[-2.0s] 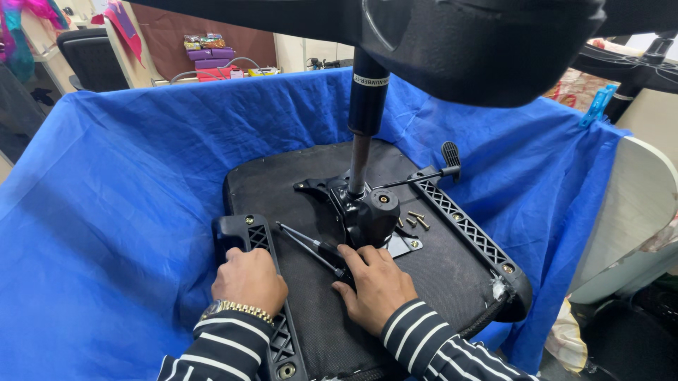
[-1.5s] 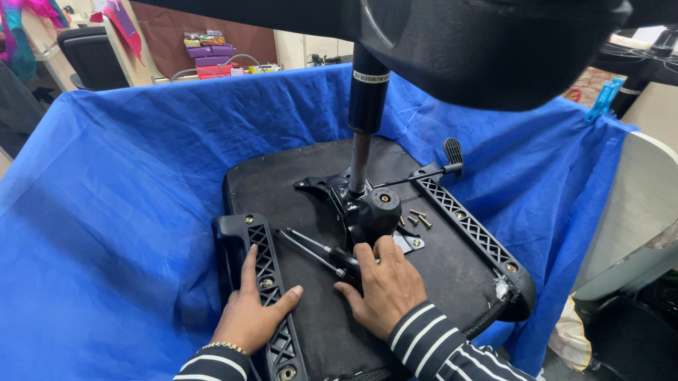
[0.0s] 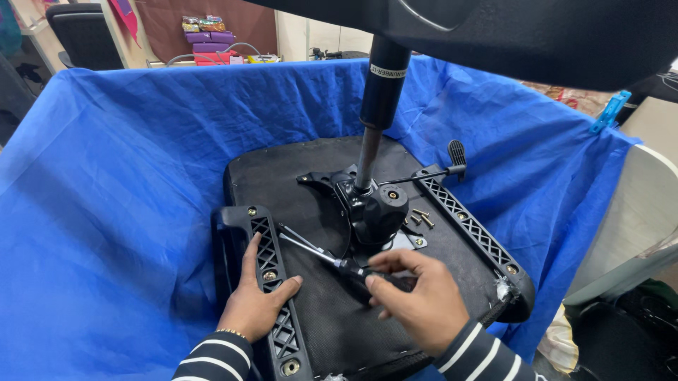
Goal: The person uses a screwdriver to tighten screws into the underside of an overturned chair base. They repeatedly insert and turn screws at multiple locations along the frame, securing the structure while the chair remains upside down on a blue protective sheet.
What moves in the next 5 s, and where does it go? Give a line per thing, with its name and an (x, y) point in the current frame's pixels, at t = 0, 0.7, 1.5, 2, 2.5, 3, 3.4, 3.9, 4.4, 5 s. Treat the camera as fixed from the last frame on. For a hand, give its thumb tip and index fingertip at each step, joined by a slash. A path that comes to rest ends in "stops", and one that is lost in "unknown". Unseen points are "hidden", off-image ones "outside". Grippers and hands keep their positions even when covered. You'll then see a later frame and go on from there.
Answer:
long black-handled screwdriver: (355, 270) (291, 205) (260, 189) (259, 193) (238, 194) (251, 191) (257, 192) (246, 202) (273, 213) (271, 216)
left hand: (300, 280)/(253, 234) (300, 283)/(255, 233) (299, 282)/(254, 231) (299, 282)/(255, 233) (299, 282)/(255, 232) (301, 281)/(255, 232) (304, 278)/(259, 234) (282, 243)/(278, 239) (281, 250)/(275, 247) (282, 255)/(281, 247)
right hand: (371, 281)/(373, 266) (295, 179)/(301, 138) (254, 157)/(248, 103) (241, 143)/(245, 106) (237, 135)/(222, 107) (236, 141)/(233, 109) (244, 140)/(242, 111) (233, 152)/(223, 121) (243, 179)/(240, 129) (224, 184)/(247, 143)

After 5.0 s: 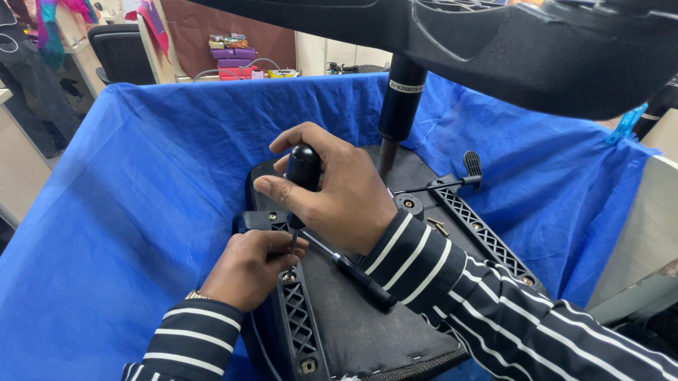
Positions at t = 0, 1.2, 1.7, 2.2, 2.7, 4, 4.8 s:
long black-handled screwdriver: (297, 215) (294, 204) (366, 221) (400, 253) (403, 261) (426, 246) (470, 318)
brass screw: (288, 277) (289, 277) (290, 282) hidden hidden (290, 256) (395, 266)
left hand: (302, 255)/(301, 248) (304, 262)/(291, 259) (287, 282)/(285, 273) (287, 274)/(272, 273) (289, 278)/(286, 270) (294, 262)/(288, 263) (408, 278)/(408, 273)
right hand: (259, 186)/(277, 151) (258, 191)/(280, 163) (362, 179)/(371, 188) (426, 230)/(426, 237) (434, 243)/(428, 252) (471, 222)/(465, 240) (421, 271)/(420, 281)

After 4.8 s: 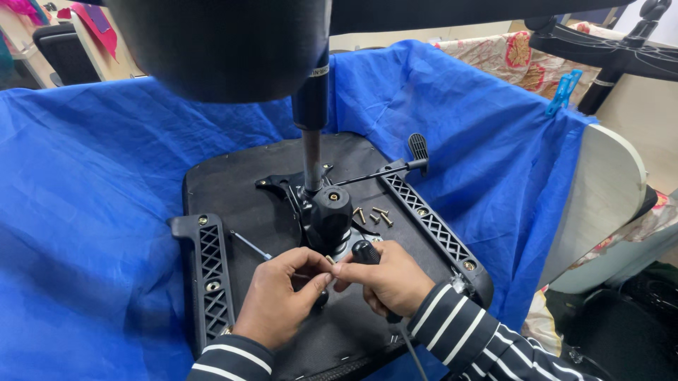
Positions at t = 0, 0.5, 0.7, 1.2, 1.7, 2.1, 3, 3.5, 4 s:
long black-handled screwdriver: (392, 312) (444, 271) (436, 247) (351, 238) (225, 196) (320, 220) (538, 215) (552, 206) (554, 202)
brass screw: (331, 260) (381, 231) stops
left hand: (327, 275)/(329, 269) (245, 261)/(238, 257) (219, 281)/(181, 262) (250, 285)/(193, 251) (242, 273)/(182, 247) (251, 267)/(188, 241) (461, 324)/(435, 255) (433, 314)/(455, 251) (431, 323)/(440, 246)
right hand: (341, 266)/(344, 276) (390, 217)/(402, 227) (402, 185)/(407, 204) (358, 166)/(354, 182) (236, 160)/(246, 152) (346, 149)/(344, 157) (551, 141)/(525, 151) (579, 150)/(554, 150) (586, 143)/(568, 144)

